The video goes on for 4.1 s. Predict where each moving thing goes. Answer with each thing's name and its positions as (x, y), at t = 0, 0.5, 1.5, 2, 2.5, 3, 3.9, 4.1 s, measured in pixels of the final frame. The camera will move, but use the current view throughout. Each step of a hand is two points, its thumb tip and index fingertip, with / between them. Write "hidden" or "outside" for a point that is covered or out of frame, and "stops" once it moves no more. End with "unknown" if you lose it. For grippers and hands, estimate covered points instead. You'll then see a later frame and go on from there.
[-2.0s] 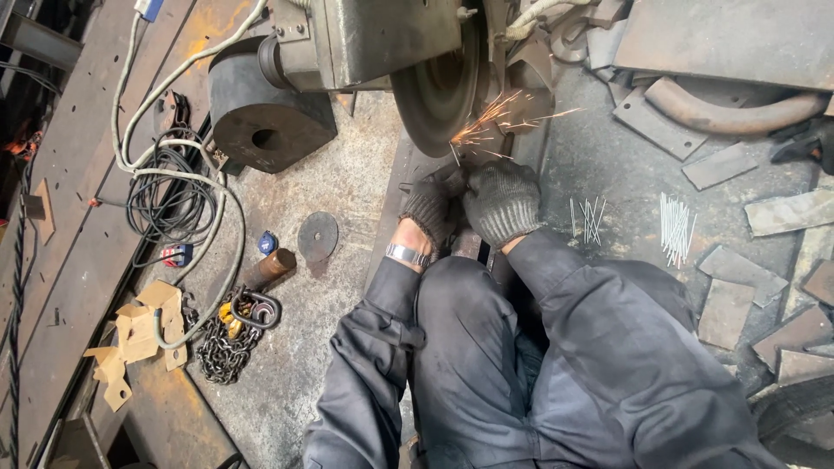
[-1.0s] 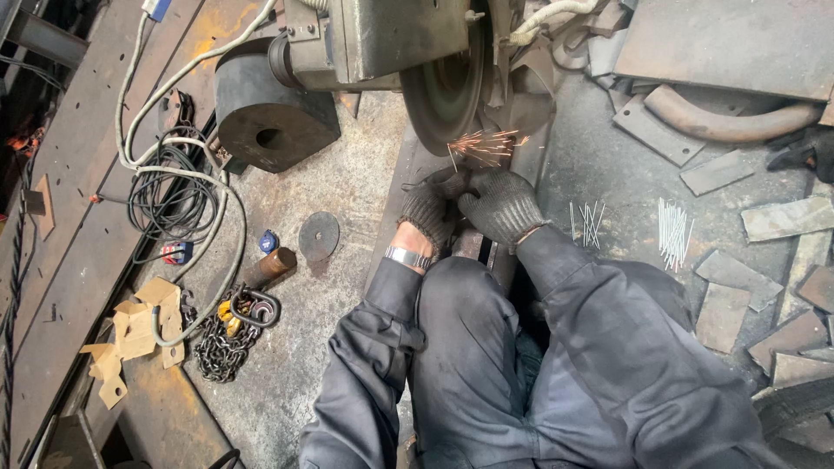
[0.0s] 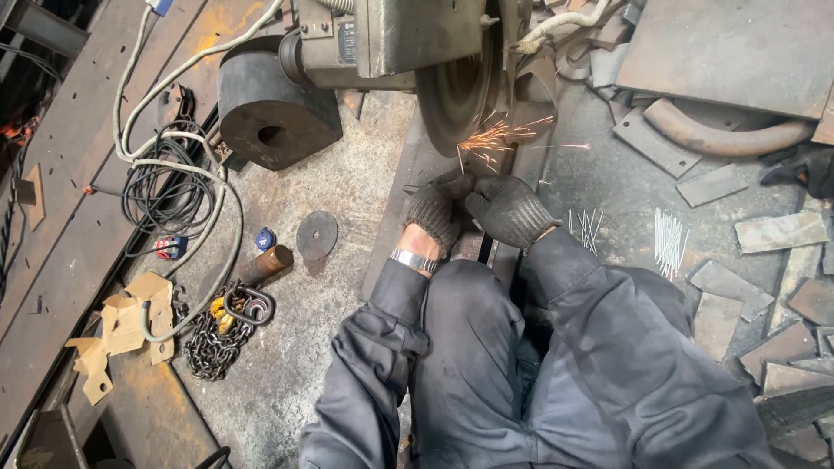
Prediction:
thin metal rod: (461, 162) (477, 171) hidden hidden hidden hidden hidden hidden
thin metal rod: hidden hidden hidden hidden hidden (728, 220) (506, 183) (496, 198)
left hand: (479, 173)/(469, 170) (490, 192)/(490, 184) (532, 245)/(523, 247) unknown
right hand: (471, 198)/(479, 208) (488, 214)/(498, 209) (607, 228)/(616, 238) (676, 214)/(718, 199) (680, 217)/(683, 217) (709, 235)/(709, 233) (515, 222)/(550, 164) (501, 234)/(507, 219)

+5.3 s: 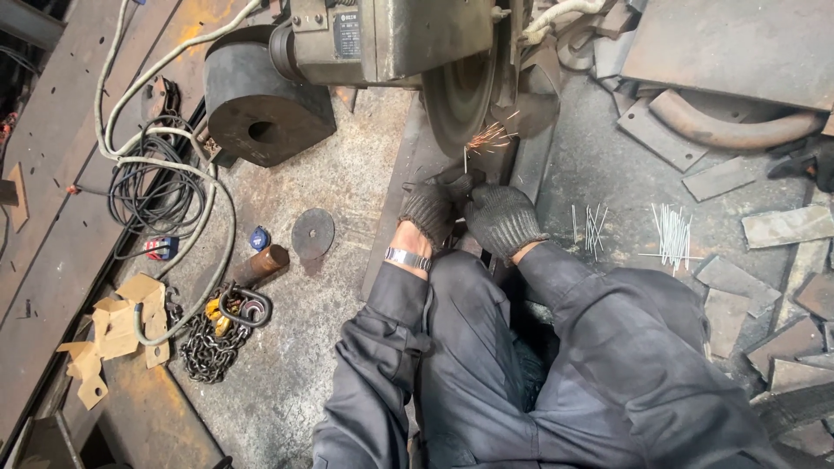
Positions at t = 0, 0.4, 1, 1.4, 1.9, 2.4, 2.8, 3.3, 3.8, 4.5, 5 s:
left hand: (462, 191)/(473, 178) (464, 172)/(465, 166) (466, 174)/(461, 166) (467, 173)/(458, 168) (471, 168)/(467, 165) (465, 167)/(459, 162) (467, 173)/(462, 164) (474, 164)/(471, 161) (470, 163)/(461, 157) (469, 168)/(466, 166) (473, 169)/(464, 166)
right hand: (474, 202)/(483, 212) (476, 195)/(482, 205) (478, 190)/(480, 200) (461, 195)/(469, 196) (462, 190)/(475, 200) (462, 194)/(476, 198) (457, 198)/(467, 204) (479, 190)/(487, 197) (460, 194)/(474, 203) (459, 195)/(469, 197) (458, 191)/(471, 196)

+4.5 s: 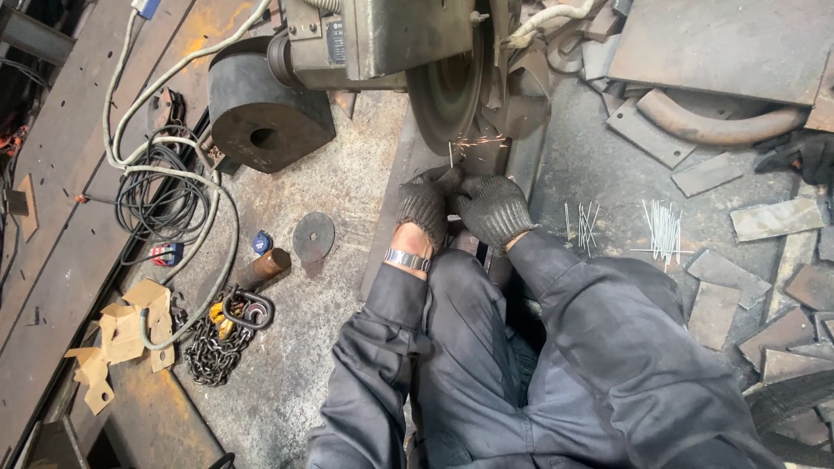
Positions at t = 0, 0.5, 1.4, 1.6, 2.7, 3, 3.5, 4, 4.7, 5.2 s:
thin metal rod: (451, 156) (455, 157) (452, 157) (452, 158) (457, 156) (451, 155) (451, 155) (457, 154) (449, 158) (466, 179)
right hand: (455, 200)/(465, 202) (454, 196)/(467, 201) (453, 199)/(461, 204) (455, 199)/(467, 200) (456, 198)/(464, 200) (453, 194)/(463, 204) (452, 196)/(464, 200) (456, 197)/(470, 200) (455, 197)/(463, 202) (473, 223)/(480, 197)

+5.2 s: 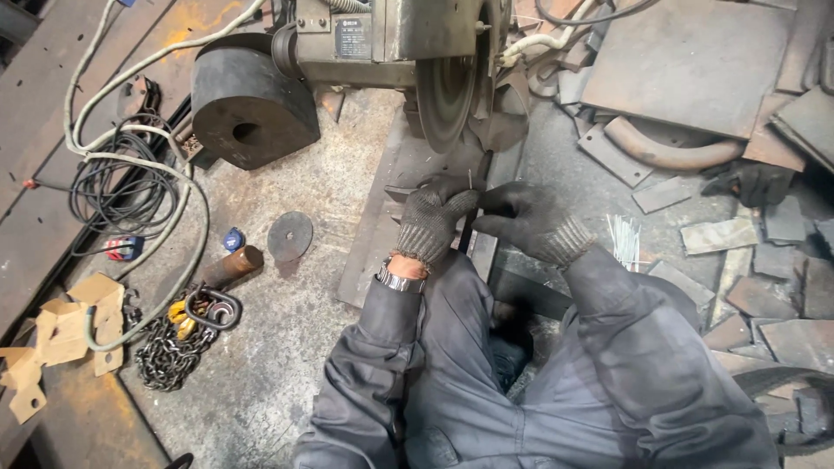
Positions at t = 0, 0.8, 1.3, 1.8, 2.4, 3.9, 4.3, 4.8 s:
thin metal rod: (470, 182) (507, 172) (475, 167) (467, 163) (458, 165) stops
left hand: (477, 187)/(477, 177) (507, 191)/(497, 176) (488, 179)/(485, 177) (489, 177)/(487, 176) (454, 177)/(461, 175) (462, 176)/(454, 173) stops
right hand: (474, 225)/(481, 201) (511, 193)/(514, 181) (487, 204)/(486, 204) (473, 200)/(477, 202) (464, 202)/(475, 209) (459, 196)/(466, 205) (460, 192)/(465, 198) (461, 196)/(468, 204)

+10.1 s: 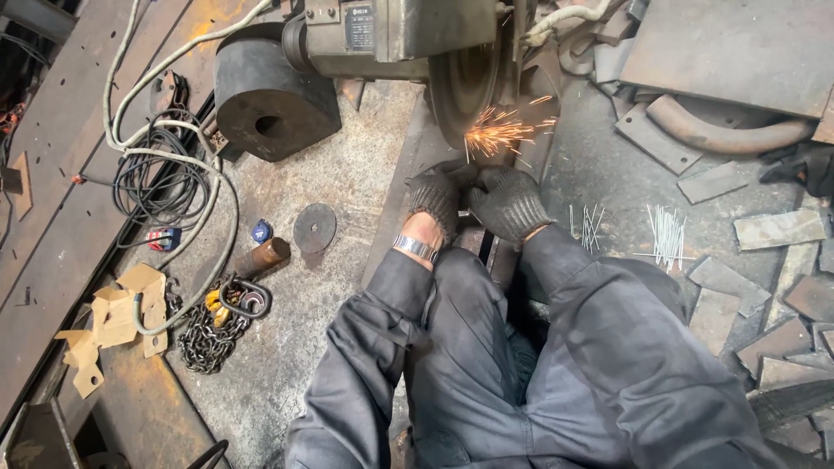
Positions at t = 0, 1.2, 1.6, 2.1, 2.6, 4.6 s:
thin metal rod: (467, 151) (469, 152) (461, 155) (468, 199) (534, 224) hidden
left hand: (481, 164)/(477, 160) (481, 156)/(472, 164) (468, 175)/(467, 168) (477, 222)/(476, 201) (532, 252)/(526, 216) unknown
right hand: (471, 192)/(480, 194) (471, 194)/(476, 195) (465, 194)/(467, 199) (478, 239)/(472, 241) (529, 266)/(527, 271) (676, 257)/(681, 262)

